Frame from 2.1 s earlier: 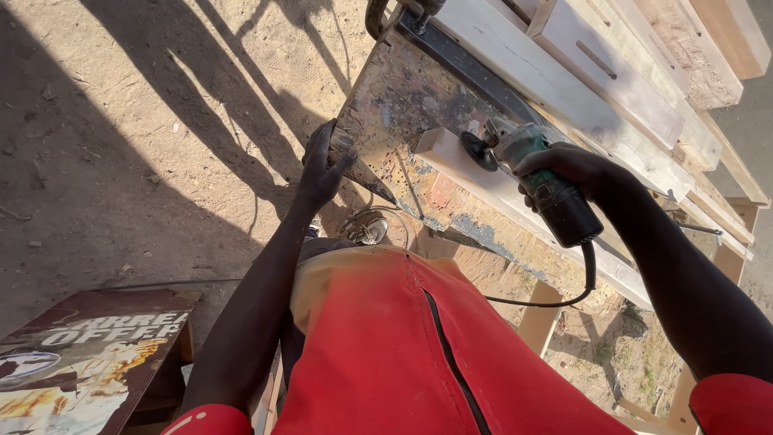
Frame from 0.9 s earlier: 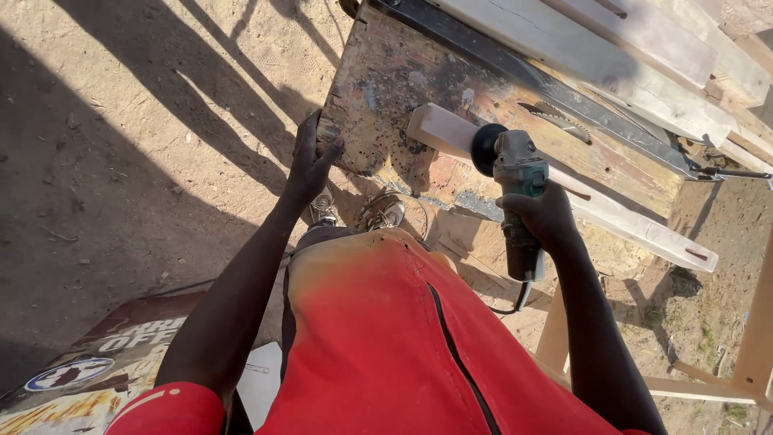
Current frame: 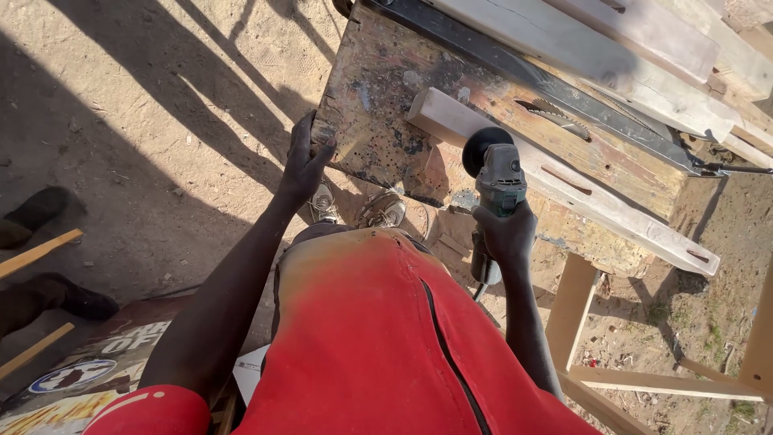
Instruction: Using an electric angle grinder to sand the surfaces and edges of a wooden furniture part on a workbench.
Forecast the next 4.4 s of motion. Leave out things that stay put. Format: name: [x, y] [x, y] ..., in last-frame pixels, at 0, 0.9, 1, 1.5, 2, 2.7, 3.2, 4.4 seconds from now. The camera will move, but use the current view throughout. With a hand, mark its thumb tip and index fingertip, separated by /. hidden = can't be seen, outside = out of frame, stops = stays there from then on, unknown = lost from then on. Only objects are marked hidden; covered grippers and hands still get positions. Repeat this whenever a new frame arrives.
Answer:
green electric angle grinder: [498, 199] [584, 236] [593, 240] [530, 191] [648, 249] [705, 295] [702, 286] [700, 296]
long slotted wooden furniture leg: [558, 184] [567, 178] [570, 178] [573, 181] [585, 180] [595, 194] [564, 182] [458, 141]
left hand: [334, 141]/[318, 112] [436, 120]/[439, 73] [438, 120]/[434, 97] [440, 113]/[439, 102] [456, 116]/[458, 85] [544, 181]/[571, 153] [542, 189]/[558, 164] [550, 199]/[560, 167]
right hand: [472, 212]/[493, 206] [566, 236]/[570, 235] [575, 240]/[577, 241] [513, 208]/[520, 199] [627, 242]/[626, 249] [684, 291]/[690, 296] [682, 278]/[680, 280] [686, 284]/[682, 291]

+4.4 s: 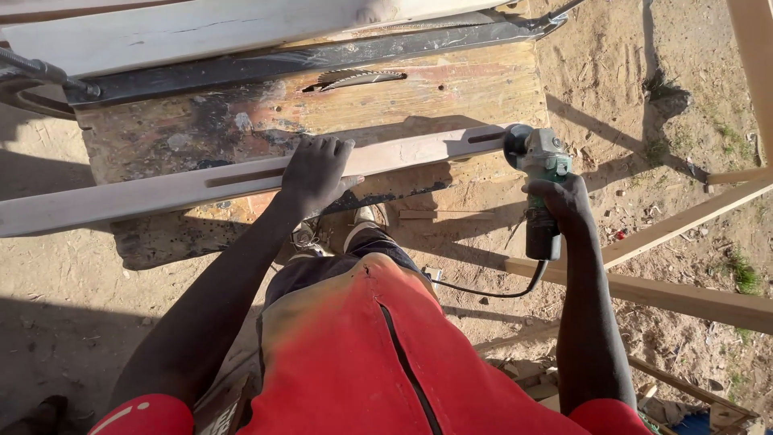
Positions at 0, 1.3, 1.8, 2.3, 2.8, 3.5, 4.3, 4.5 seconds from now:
green electric angle grinder: [543, 187] [608, 205] [616, 197] [625, 184] [615, 182] [613, 172] [611, 169] [626, 164]
long slotted wooden furniture leg: [248, 179] [462, 157] [465, 155] [446, 151] [433, 140] [429, 144] [392, 156] [394, 162]
left hand: [358, 180]/[347, 145] [554, 175]/[542, 153] [554, 171]/[540, 149] [541, 166]/[533, 140] [530, 150]/[521, 121] [522, 155]/[524, 123] [498, 170]/[512, 142] [498, 169]/[510, 146]
right hand: [522, 186]/[531, 189] [606, 212]/[594, 194] [617, 203]/[600, 184] [625, 186]/[607, 173] [613, 188]/[593, 174] [609, 177]/[587, 163] [615, 176]/[598, 170] [624, 167]/[601, 157]

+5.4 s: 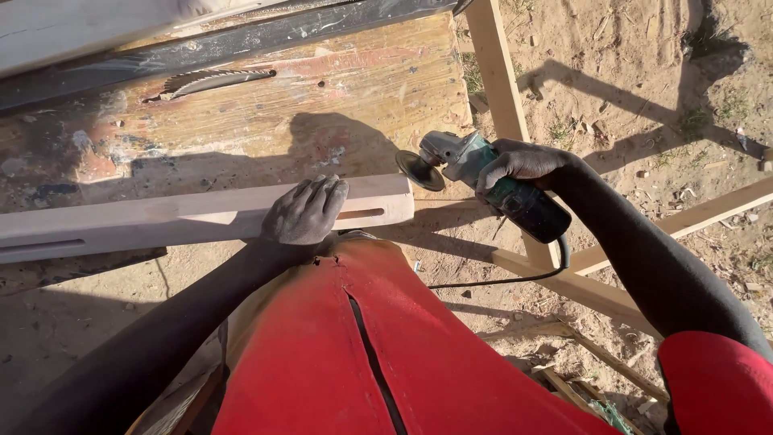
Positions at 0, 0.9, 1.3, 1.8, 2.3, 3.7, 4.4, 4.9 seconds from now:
green electric angle grinder: [498, 181] [452, 218] [441, 210] [442, 207] [432, 216] [457, 212] [457, 222] [442, 238]
long slotted wooden furniture leg: [115, 225] [128, 207] [111, 200] [94, 201] [85, 200] [88, 229] [82, 233] [60, 213]
left hand: [336, 203]/[341, 188] [327, 198]/[325, 151] [328, 185]/[325, 135] [324, 184]/[316, 141] [313, 173]/[309, 135] [323, 212]/[322, 182] [321, 217]/[318, 184] [308, 183]/[308, 151]
right hand: [479, 191]/[473, 185] [453, 221]/[433, 218] [445, 213]/[419, 213] [438, 215]/[423, 196] [412, 224]/[417, 199] [442, 228]/[437, 211] [440, 235]/[434, 215] [427, 254]/[430, 239]

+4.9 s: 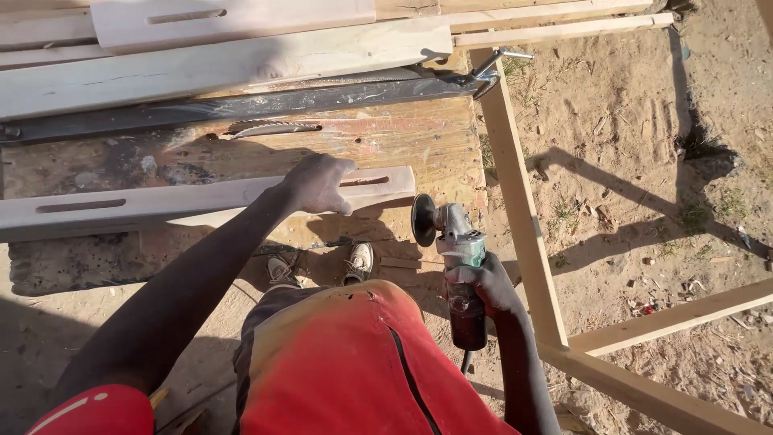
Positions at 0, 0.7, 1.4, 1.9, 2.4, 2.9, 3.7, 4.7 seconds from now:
green electric angle grinder: [461, 268] [491, 288] [520, 296] [525, 304] [503, 275] [436, 202] [410, 196] [465, 185]
long slotted wooden furniture leg: [139, 205] [144, 199] [162, 191] [174, 185] [187, 200] [185, 195] [180, 196] [197, 196]
left hand: [344, 211]/[348, 185] [240, 211]/[224, 177] unknown
right hand: [447, 282]/[450, 269] [481, 292]/[479, 283] [510, 298]/[505, 289] [517, 306]/[513, 295] [492, 283]/[492, 274] [417, 220]/[436, 215] [389, 213]/[410, 206] [441, 201]/[457, 196]

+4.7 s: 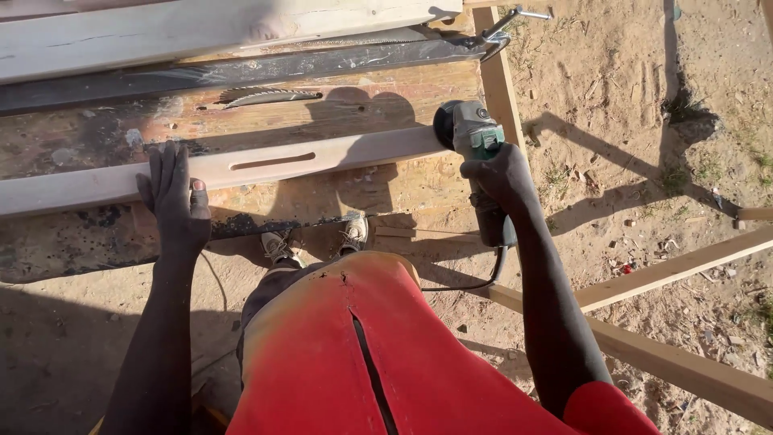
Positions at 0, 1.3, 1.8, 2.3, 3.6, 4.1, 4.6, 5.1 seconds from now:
green electric angle grinder: [482, 160] [405, 171] [388, 187] [542, 197] [530, 214] [525, 223] [517, 239] [514, 246]
long slotted wooden furniture leg: [193, 174] [189, 175] [218, 164] [198, 173] [203, 190] [195, 182] [197, 186] [188, 196]
left hand: [200, 180]/[185, 147] [192, 189]/[160, 153] [247, 186]/[219, 147] [371, 179]/[360, 141] [385, 203]/[378, 171] [388, 200]/[377, 155] [388, 205]/[371, 171] [393, 217]/[392, 179]
right hand: [457, 176]/[471, 171] [395, 187]/[403, 183] [379, 211]/[394, 201] [516, 202]/[524, 197] [525, 221]/[513, 208] [521, 231]/[506, 221] [514, 242]/[497, 236] [510, 245]/[493, 239]

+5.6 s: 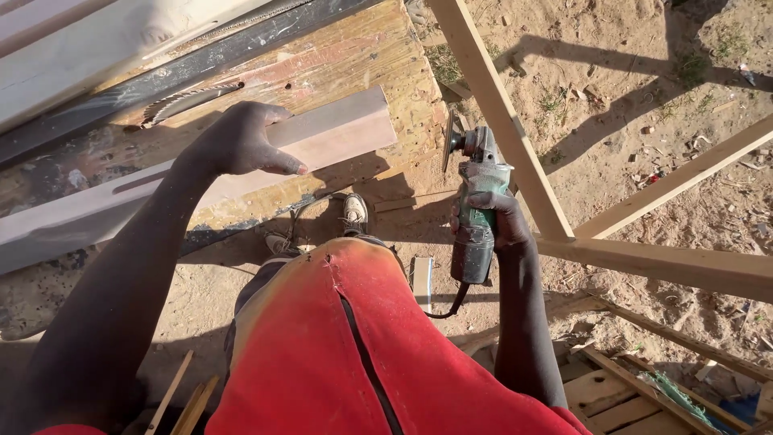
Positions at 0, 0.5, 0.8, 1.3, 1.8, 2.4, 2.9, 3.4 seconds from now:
green electric angle grinder: [478, 203] [435, 204] [364, 163] [227, 192] outside [133, 223] [280, 236] [387, 246]
long slotted wooden furniture leg: [103, 211] [123, 205] [104, 210] [96, 217] [96, 217] [92, 218] [156, 200] [144, 212]
left hand: [300, 169]/[293, 137] [293, 151]/[291, 119] [220, 190]/[175, 154] [82, 295]/[58, 288] [5, 358]/outside outside [103, 225]/[85, 202] [110, 234]/[103, 196]
right hand: [469, 205]/[462, 189] [416, 209]/[420, 194] [341, 186]/[356, 175] [208, 223]/[241, 196] outside/[26, 276] [122, 241]/[143, 223] unknown

